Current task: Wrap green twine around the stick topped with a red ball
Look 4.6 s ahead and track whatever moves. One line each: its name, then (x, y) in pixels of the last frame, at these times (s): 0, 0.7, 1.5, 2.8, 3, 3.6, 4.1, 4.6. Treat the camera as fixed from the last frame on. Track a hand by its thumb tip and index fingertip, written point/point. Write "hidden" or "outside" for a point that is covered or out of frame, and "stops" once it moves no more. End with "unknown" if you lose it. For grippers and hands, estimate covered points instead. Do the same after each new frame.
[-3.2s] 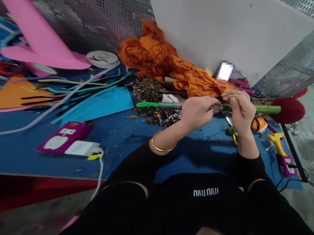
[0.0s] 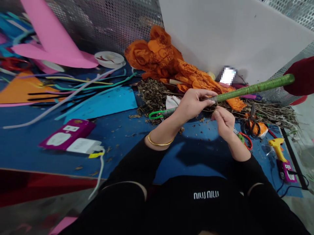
green-wrapped stick with red ball: (226, 97) (223, 104) (219, 113) (212, 103) (223, 96) (224, 93) (225, 91) (223, 103)
green twine: (216, 110) (228, 105) (229, 102) (251, 102) (253, 103) (229, 103) (218, 112) (233, 105)
left hand: (214, 103)/(218, 97) (214, 106)/(217, 101) (219, 114)/(224, 111) (201, 102)/(206, 98) (208, 101)/(213, 95) (215, 100)/(218, 94) (214, 98)/(216, 91) (215, 105)/(217, 100)
right hand: (214, 112)/(212, 123) (229, 110)/(221, 117) (229, 98)/(222, 104) (278, 98)/(273, 108) (252, 101)/(253, 104) (227, 109)/(220, 113) (215, 120)/(214, 127) (241, 104)/(231, 113)

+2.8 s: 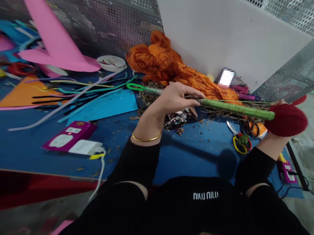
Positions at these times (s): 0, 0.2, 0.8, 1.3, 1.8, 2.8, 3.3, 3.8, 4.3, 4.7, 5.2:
green-wrapped stick with red ball: (211, 104) (221, 97) (222, 94) (223, 93) (221, 104) (212, 112) (208, 109) (198, 98) (214, 102) (222, 98) (225, 101)
green twine: (250, 102) (252, 104) (227, 104) (216, 113) (231, 106) (224, 103) (229, 105) (257, 99) (238, 103) (218, 108) (226, 111)
left hand: (200, 103)/(204, 100) (206, 102)/(211, 96) (213, 101)/(217, 95) (212, 99)/(215, 92) (213, 106)/(216, 102) (215, 114)/(223, 109) (211, 110)/(216, 109) (198, 99)/(204, 94) (201, 103)/(206, 98) (211, 102)/(216, 95) (214, 105)/(219, 101)
right hand: (276, 98)/(272, 109) (250, 102)/(252, 105) (225, 110)/(219, 114) (213, 121)/(212, 128) (238, 105)/(229, 114) (225, 100)/(221, 104) (234, 103)/(235, 112) (289, 98)/(288, 106) unknown

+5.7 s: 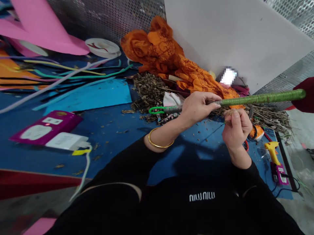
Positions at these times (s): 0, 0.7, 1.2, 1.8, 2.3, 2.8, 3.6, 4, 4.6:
green-wrapped stick with red ball: (228, 102) (218, 108) (216, 109) (210, 107) (187, 87) (218, 96) (225, 101) (226, 105) (218, 109)
green twine: (230, 114) (230, 106) (233, 98) (237, 101) (259, 97) (257, 106) (220, 113) (228, 114) (236, 106)
left hand: (217, 105)/(220, 100) (215, 109)/(216, 106) (215, 110)/(218, 106) (213, 109)/(218, 106) (194, 90)/(195, 85) (207, 99)/(209, 96) (214, 103)/(218, 98) (215, 107)/(219, 103) (215, 110)/(218, 106)
right hand: (234, 113)/(226, 122) (230, 111)/(223, 113) (231, 102)/(225, 107) (242, 100)/(235, 108) (293, 100)/(287, 107) (251, 98)/(252, 101) (226, 114)/(218, 121) (232, 109)/(228, 123) (242, 103)/(234, 107)

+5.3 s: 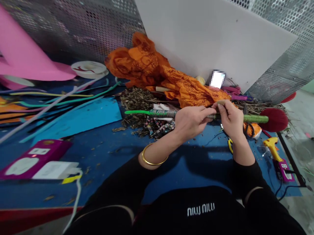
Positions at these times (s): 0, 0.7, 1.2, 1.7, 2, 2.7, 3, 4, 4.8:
green-wrapped stick with red ball: (210, 116) (205, 119) (164, 126) (181, 145) (205, 148) (210, 146) (214, 151) (194, 167) (196, 172)
green twine: (221, 103) (218, 106) (238, 126) (235, 129) (210, 155) (213, 190) (209, 203) (201, 170) (198, 158)
left hand: (207, 117)/(215, 112) (207, 121)/(212, 117) (168, 128)/(175, 121) (158, 161)/(164, 144) (186, 162)/(191, 145) (199, 154)/(201, 143) (199, 160)/(201, 151) (189, 171)/(192, 163) (192, 176)/(198, 166)
right hand: (219, 105)/(214, 108) (215, 107)/(212, 110) (248, 130)/(246, 131) (232, 121)/(231, 114) (198, 164)/(198, 150) (215, 195)/(208, 195) (204, 211)/(204, 221) (204, 163)/(198, 159) (196, 154)/(194, 152)

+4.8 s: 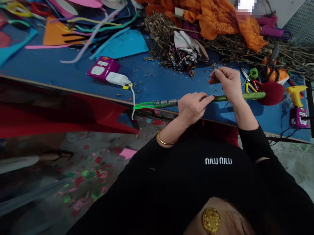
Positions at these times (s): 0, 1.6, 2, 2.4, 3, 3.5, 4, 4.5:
green-wrapped stick with red ball: (211, 99) (212, 95) (221, 87) (220, 89) (227, 90) (212, 93) (210, 96) (212, 98)
green twine: (214, 80) (262, 88) (218, 97) (222, 101) (225, 103) (226, 88) (218, 78) (218, 78)
left hand: (208, 100)/(212, 97) (197, 97)/(203, 91) (206, 94)/(211, 85) (208, 93)/(214, 87) (212, 96)/(215, 90) (209, 95)/(210, 91) (208, 98)/(211, 93) (211, 98)/(214, 96)
right hand: (214, 67)/(211, 78) (259, 85)/(254, 80) (211, 101)/(210, 99) (227, 104)/(219, 110) (225, 107)/(220, 116) (230, 90)/(222, 95) (220, 61)/(216, 75) (216, 68)/(215, 79)

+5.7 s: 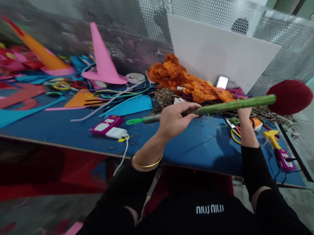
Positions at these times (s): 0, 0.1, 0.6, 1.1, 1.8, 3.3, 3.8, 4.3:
green-wrapped stick with red ball: (211, 109) (218, 99) (222, 88) (218, 91) (220, 95) (215, 103) (211, 101) (202, 92)
green twine: (238, 104) (240, 102) (223, 93) (217, 95) (223, 96) (225, 89) (230, 89) (252, 91)
left hand: (193, 115)/(197, 109) (201, 106)/(206, 99) (208, 94)/(213, 88) (211, 96)/(213, 90) (214, 98)/(218, 94) (215, 104)/(221, 100) (214, 102)/(219, 100) (201, 93)/(205, 90)

